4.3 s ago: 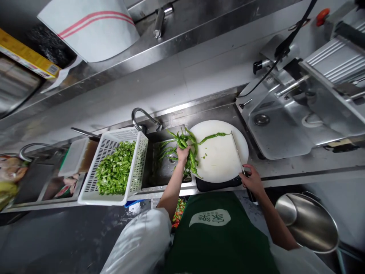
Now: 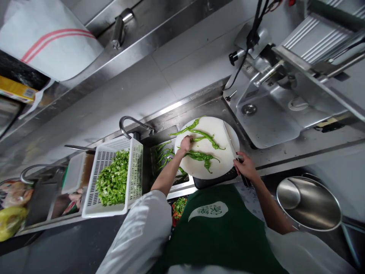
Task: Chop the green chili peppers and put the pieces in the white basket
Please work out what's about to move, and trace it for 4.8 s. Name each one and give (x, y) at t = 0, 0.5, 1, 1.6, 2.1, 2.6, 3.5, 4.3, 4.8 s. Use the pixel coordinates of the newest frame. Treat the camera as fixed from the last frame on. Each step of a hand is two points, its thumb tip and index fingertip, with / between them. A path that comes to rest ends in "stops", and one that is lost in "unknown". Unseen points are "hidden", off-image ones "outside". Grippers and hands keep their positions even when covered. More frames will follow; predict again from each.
steel cleaver with black handle: (231, 144) (229, 141) (226, 141) (231, 141) (234, 139) (237, 144) (243, 154) (229, 155) (231, 152)
bunch of long green chili peppers: (200, 149) (193, 150) (195, 152) (202, 150) (204, 149) (206, 151) (211, 153) (210, 153) (208, 153)
left hand: (193, 143)/(195, 141) (175, 134)/(173, 134) (193, 142)/(191, 142) (209, 155)/(206, 143) (210, 154)/(211, 149) (218, 155)/(216, 147) (222, 159)/(218, 150) (216, 157)/(219, 153) (210, 147)/(212, 144)

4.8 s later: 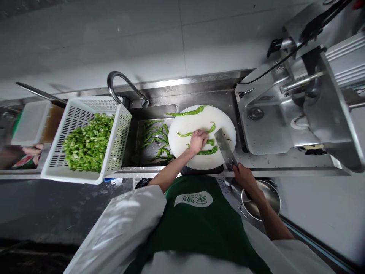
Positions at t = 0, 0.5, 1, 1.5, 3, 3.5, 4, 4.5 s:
steel cleaver with black handle: (225, 150) (223, 144) (221, 138) (223, 137) (261, 172) (237, 147) (226, 141) (225, 141)
left hand: (207, 140)/(210, 137) (202, 137)/(206, 136) (192, 118)/(195, 114) (200, 130)/(204, 126) (226, 140)/(229, 137) (164, 153)/(167, 151) (141, 192)/(136, 194) (183, 133)/(187, 128)
right hand: (233, 167)/(234, 171) (234, 159)/(235, 162) (228, 152)/(230, 156) (231, 153)/(232, 156) (259, 190)/(255, 192) (242, 165)/(243, 168) (232, 158)/(237, 159) (230, 157)/(232, 159)

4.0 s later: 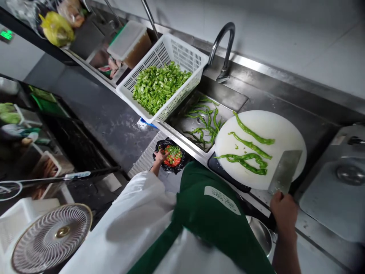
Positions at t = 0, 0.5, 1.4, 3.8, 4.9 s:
steel cleaver with black handle: (284, 174) (284, 173) (281, 164) hidden (267, 168)
bunch of long green chili peppers: (248, 153) (249, 153) (243, 151) (240, 146) (240, 145)
left hand: (168, 152)/(164, 149) (247, 134)/(255, 131) (247, 172)/(267, 156) (265, 164)/(276, 154) (266, 163)/(274, 151)
right hand: (278, 194)/(279, 198) (276, 191)/(274, 194) (273, 191)/(270, 187) unknown

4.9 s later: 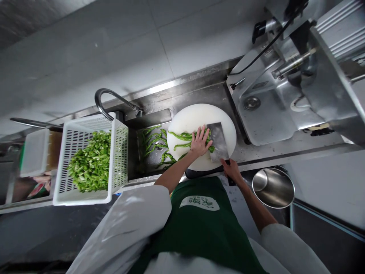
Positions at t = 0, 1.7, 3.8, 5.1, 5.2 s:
steel cleaver with black handle: (218, 142) (220, 146) (212, 147) (205, 146) (205, 148)
bunch of long green chili peppers: (194, 142) (205, 146) (203, 145) stops
left hand: (212, 142)/(209, 130) (215, 148)/(212, 136) (200, 146)/(197, 134) (196, 146)/(194, 133) (196, 146)/(194, 134)
right hand: (221, 160)/(224, 165) (222, 162)/(226, 168) (215, 164)/(217, 169) (208, 164)/(210, 168) (207, 164)/(209, 168)

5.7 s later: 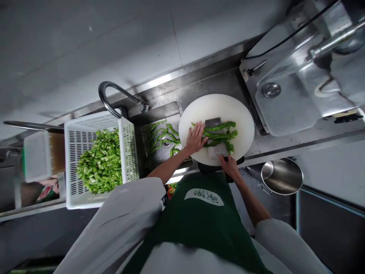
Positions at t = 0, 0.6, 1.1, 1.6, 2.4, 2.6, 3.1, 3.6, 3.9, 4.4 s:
steel cleaver with black handle: (216, 139) (211, 141) (205, 135) (202, 131) (221, 152) (246, 147) (260, 137) (248, 131) (245, 129) (232, 123)
left hand: (207, 138)/(204, 125) (205, 137)/(200, 124) (205, 137)/(197, 124) (203, 136)/(198, 123) (194, 134)/(192, 124) (187, 125)/(186, 119) (233, 146)/(227, 123) (225, 147)/(225, 126) (228, 138)/(223, 122) (226, 137)/(222, 124)
right hand: (220, 158)/(222, 163) (215, 158)/(216, 163) (208, 153)/(211, 158) (205, 150)/(207, 154) (233, 171)/(238, 175) (259, 172)/(263, 176) (263, 159)/(267, 160) (255, 154)/(257, 155) (252, 147)/(253, 148) (244, 138)/(244, 138)

